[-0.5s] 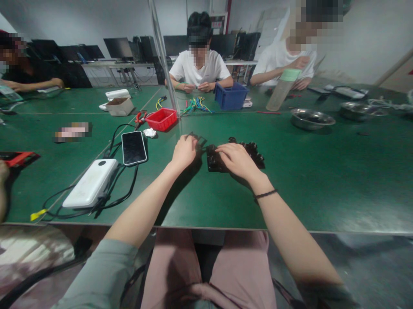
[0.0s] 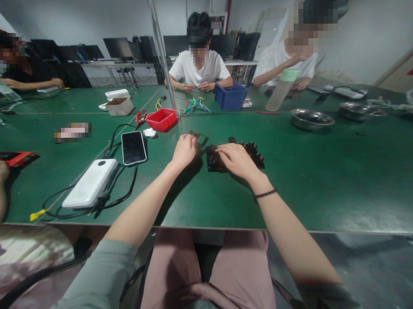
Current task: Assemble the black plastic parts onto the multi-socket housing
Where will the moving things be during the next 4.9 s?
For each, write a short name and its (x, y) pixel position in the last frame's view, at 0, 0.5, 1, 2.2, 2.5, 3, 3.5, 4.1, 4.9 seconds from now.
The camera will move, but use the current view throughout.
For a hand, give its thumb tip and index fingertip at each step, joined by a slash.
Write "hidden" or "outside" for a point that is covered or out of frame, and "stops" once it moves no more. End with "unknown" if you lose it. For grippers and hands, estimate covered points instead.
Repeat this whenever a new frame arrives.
black plastic frame bracket: (199, 139) (201, 138) (203, 136) (211, 139) (213, 139) stops
left hand: (192, 140)/(196, 141) (193, 139)/(197, 141) (195, 137)/(200, 139) (202, 139)/(207, 141) (205, 141)/(208, 143) (205, 140)/(209, 143) (206, 142)/(208, 141) (202, 144)/(202, 145) (206, 145)/(207, 134)
right hand: (220, 153)/(214, 153) (220, 152)/(213, 153) (220, 152)/(213, 150) (220, 150)/(217, 149) (221, 148)/(220, 150) (222, 145)/(222, 150) (225, 144)/(224, 147) stops

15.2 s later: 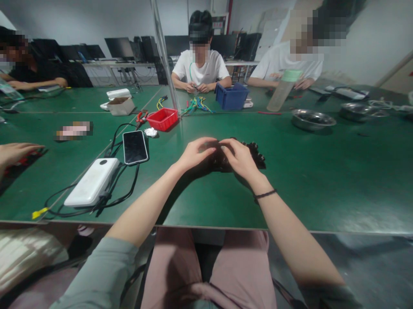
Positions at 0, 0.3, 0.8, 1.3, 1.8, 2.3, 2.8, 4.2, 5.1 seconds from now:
left hand: (216, 150)/(217, 142) (216, 150)/(217, 140) (216, 152)/(218, 143) (219, 152)/(218, 144) (217, 149)/(218, 142) (210, 140)/(217, 141) (212, 151)/(216, 142) (213, 155)/(214, 142) (212, 154)/(212, 142)
right hand: (222, 147)/(218, 146) (223, 147)/(218, 145) (223, 146)/(218, 146) (225, 145)/(224, 144) (224, 146)/(221, 147) (214, 155)/(220, 144) (214, 156)/(220, 145) (216, 157)/(217, 147) (219, 157)/(216, 145)

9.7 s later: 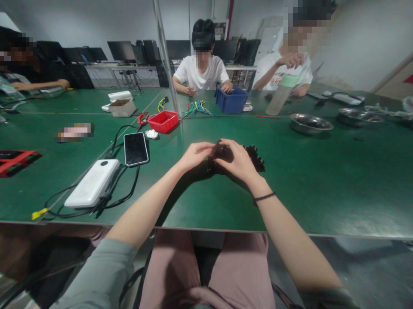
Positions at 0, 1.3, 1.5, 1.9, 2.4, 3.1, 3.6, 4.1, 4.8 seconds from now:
black plastic frame bracket: (217, 150) (214, 149) (211, 149) (206, 151) stops
left hand: (214, 150)/(218, 148) (208, 147)/(214, 143) (204, 146)/(211, 143) (201, 147)/(206, 145) (201, 148)/(206, 147) (202, 150)/(207, 148) stops
right hand: (217, 159)/(217, 145) (214, 158)/(215, 143) (214, 158)/(213, 144) (215, 156)/(214, 147) (238, 147)/(228, 141) (247, 144)/(237, 140) (237, 140)/(233, 138) (233, 143)/(234, 142) (235, 141)/(234, 141)

